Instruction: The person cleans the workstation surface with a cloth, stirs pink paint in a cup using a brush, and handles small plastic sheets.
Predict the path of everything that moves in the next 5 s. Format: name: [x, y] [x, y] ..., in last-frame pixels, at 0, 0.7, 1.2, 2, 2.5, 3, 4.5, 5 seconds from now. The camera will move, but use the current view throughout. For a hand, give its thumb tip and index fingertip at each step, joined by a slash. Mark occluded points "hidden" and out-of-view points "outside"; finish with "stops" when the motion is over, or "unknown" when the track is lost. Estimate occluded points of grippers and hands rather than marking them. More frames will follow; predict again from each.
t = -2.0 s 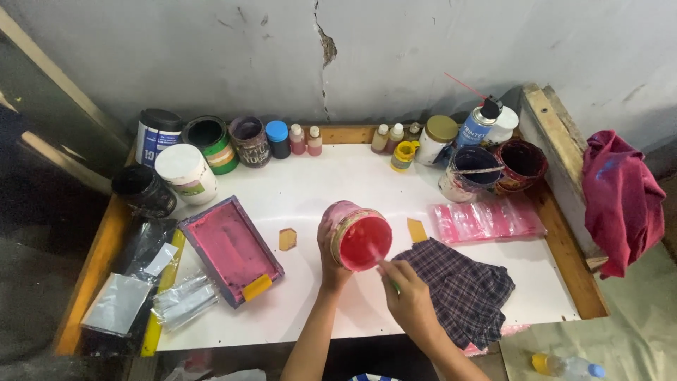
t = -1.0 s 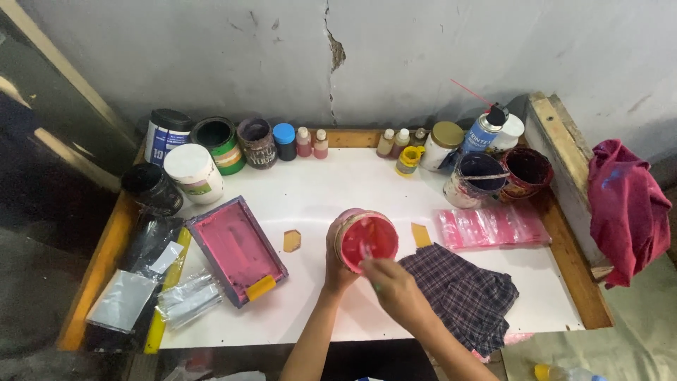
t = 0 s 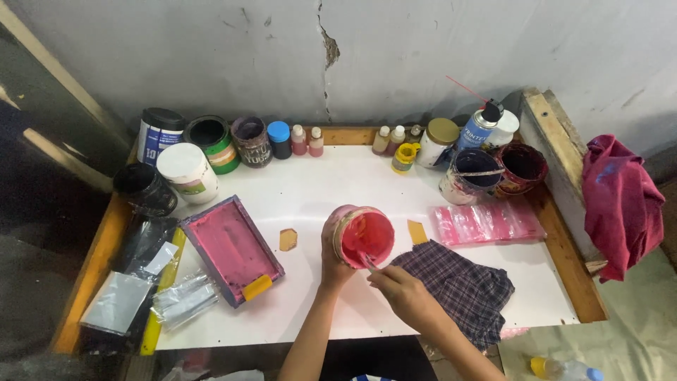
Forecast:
green-handled brush: [371, 267] [383, 254] [382, 260] [382, 270] [391, 277] [397, 276] [389, 275] [382, 276]
left hand: [378, 250]/[343, 218] [381, 254]/[350, 227] [376, 254]/[356, 219] [381, 256]/[362, 221] [379, 260]/[346, 233] [374, 258]/[346, 216] [358, 248]/[330, 236] [360, 250]/[329, 231]
right hand: [378, 287]/[371, 279] [384, 274]/[378, 261] [382, 277]/[377, 266] [394, 289]/[374, 279] [385, 281]/[379, 273] [408, 285]/[402, 272] [399, 277]/[391, 269] [387, 281]/[379, 269]

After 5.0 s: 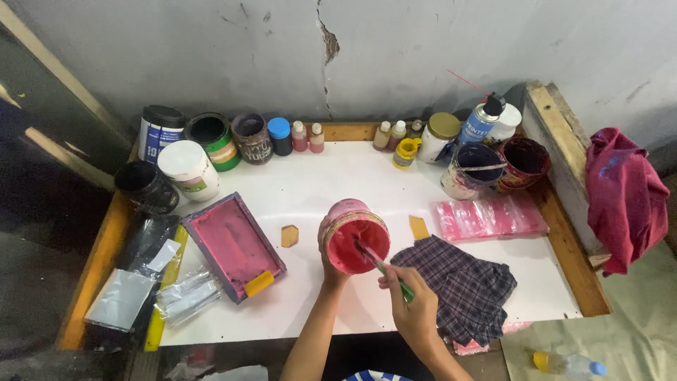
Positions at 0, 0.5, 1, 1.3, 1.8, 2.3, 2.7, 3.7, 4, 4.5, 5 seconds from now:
pink paint cup: [355, 236] [352, 236] [349, 235] [339, 230] [345, 234] [347, 234] [354, 235] [352, 231] [355, 220] [360, 155] [354, 136]
green-handled brush: [385, 270] [369, 272] [374, 270] [360, 280] [365, 275] [367, 275] [390, 260] [366, 255] [396, 229] [370, 135] [370, 135]
dark plaid cloth: [463, 287] [463, 287] [463, 287] [463, 287] [463, 287] [463, 287] [463, 287] [463, 287] [463, 287] [463, 287] [460, 268]
left hand: [363, 245]/[331, 226] [362, 238]/[333, 230] [355, 237]/[325, 231] [352, 237]/[310, 231] [357, 240]/[320, 231] [363, 242]/[323, 227] [363, 245]/[328, 227] [372, 248]/[326, 217] [379, 239]/[340, 201] [378, 172]/[351, 145] [363, 181]/[366, 178]
right hand: [390, 275]/[382, 264] [377, 275]/[369, 275] [382, 272]/[374, 271] [370, 287]/[365, 286] [370, 282]/[365, 279] [374, 284]/[370, 281] [394, 268]/[390, 263] [373, 270]/[369, 270] [402, 236]/[422, 217] [406, 272]/[403, 251] [412, 262]/[400, 254]

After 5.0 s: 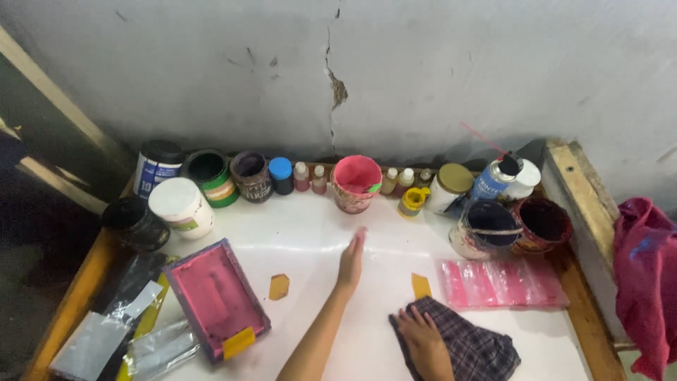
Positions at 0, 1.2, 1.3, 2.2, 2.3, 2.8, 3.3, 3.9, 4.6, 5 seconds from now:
dark plaid cloth: [461, 343] [435, 352] [433, 348] [423, 364] [421, 361] [408, 350] [420, 349] [441, 359] stops
left hand: [358, 236]/[364, 230] [361, 309]/[400, 314] [367, 312]/[406, 318] [331, 288]/[364, 267] [336, 292]/[367, 275] [369, 306]/[386, 305] [392, 324]/[389, 300] [368, 317]/[368, 294] [174, 363]/[169, 353] [178, 358]/[168, 345]
right hand: [407, 332]/[394, 320] [382, 298]/[383, 321] [390, 296]/[387, 321] [357, 336]/[361, 305] [357, 324]/[361, 292] [457, 319]/[416, 286] [435, 308]/[402, 281] [393, 321]/[389, 303] [295, 354]/[287, 341] [284, 355]/[279, 342]

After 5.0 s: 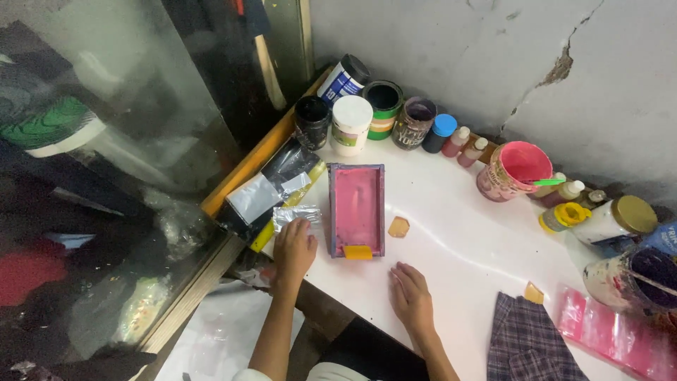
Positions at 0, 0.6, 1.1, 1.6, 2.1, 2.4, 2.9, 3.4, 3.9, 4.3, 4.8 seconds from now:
bunch of small clear plastic sheets: [296, 220] [309, 221] [469, 273] [466, 272] [471, 272] [473, 270] [469, 267] [469, 263] [470, 269] [471, 251] [494, 245]
left hand: [312, 238]/[309, 224] [310, 231]/[294, 226] [459, 257]/[450, 268] [464, 263]/[451, 235] [485, 294]/[464, 254] [488, 291]/[464, 252] [465, 263]/[458, 251] [456, 259]/[455, 249] [448, 254]/[446, 240] [476, 284]/[447, 236] [451, 264]/[449, 236]
right hand: [394, 282]/[392, 270] [406, 278]/[403, 265] [505, 286]/[478, 274] [476, 274]/[477, 267] [492, 278]/[472, 279] [494, 280]/[478, 271] [478, 272]/[483, 263] [458, 259]/[474, 260] [463, 249]/[475, 248] [476, 236]/[482, 233] [495, 234]/[505, 227]

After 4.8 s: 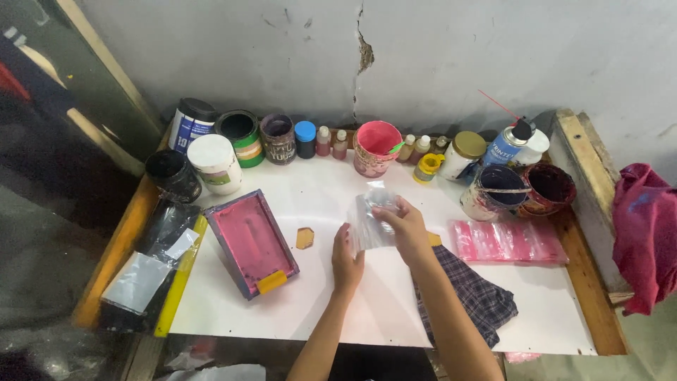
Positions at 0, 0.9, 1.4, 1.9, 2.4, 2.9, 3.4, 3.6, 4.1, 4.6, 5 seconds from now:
bunch of small clear plastic sheets: [373, 219] [372, 245] [373, 244] [361, 237] [341, 225] [331, 232] [356, 243] stops
left hand: [360, 249]/[346, 226] [316, 240]/[319, 219] [407, 282]/[402, 259] [379, 248]/[383, 229] [345, 225]/[348, 237] [360, 242]/[371, 223] [388, 280]/[389, 243] [400, 292]/[396, 253] [393, 281]/[391, 274] [396, 283]/[392, 282] [381, 257]/[378, 255]
right hand: [369, 209]/[377, 199] [412, 254]/[420, 251] [414, 251]/[429, 254] [392, 234]/[391, 234] [376, 229]/[362, 237] [394, 220]/[369, 216] [431, 244]/[413, 238] [434, 247]/[421, 240] [425, 246]/[416, 241] [419, 247]/[413, 242] [413, 246]/[410, 242]

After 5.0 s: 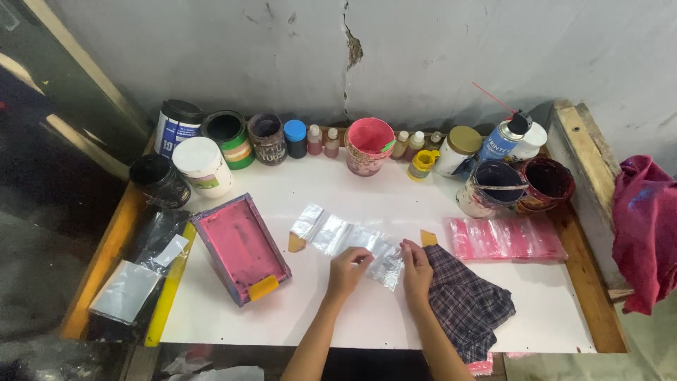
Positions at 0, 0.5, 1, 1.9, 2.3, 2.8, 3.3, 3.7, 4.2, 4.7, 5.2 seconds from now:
left hand: [373, 257]/[371, 256] [373, 258]/[369, 257] [356, 248]/[358, 246] [363, 249]/[360, 248] [367, 253]/[364, 251] [371, 259]/[376, 259] [388, 274]/[383, 262] [383, 267]/[380, 264] [353, 248]/[351, 239] [390, 273]/[387, 262] [369, 254]/[369, 246]
right hand: [406, 246]/[404, 242] [369, 266]/[377, 255] [379, 259]/[381, 257] [384, 262]/[386, 258] [383, 265]/[388, 261] [389, 263]/[392, 262] [385, 266]/[395, 249] [384, 268]/[395, 251] [393, 264]/[399, 253] [398, 262]/[394, 250] [384, 267]/[388, 266]

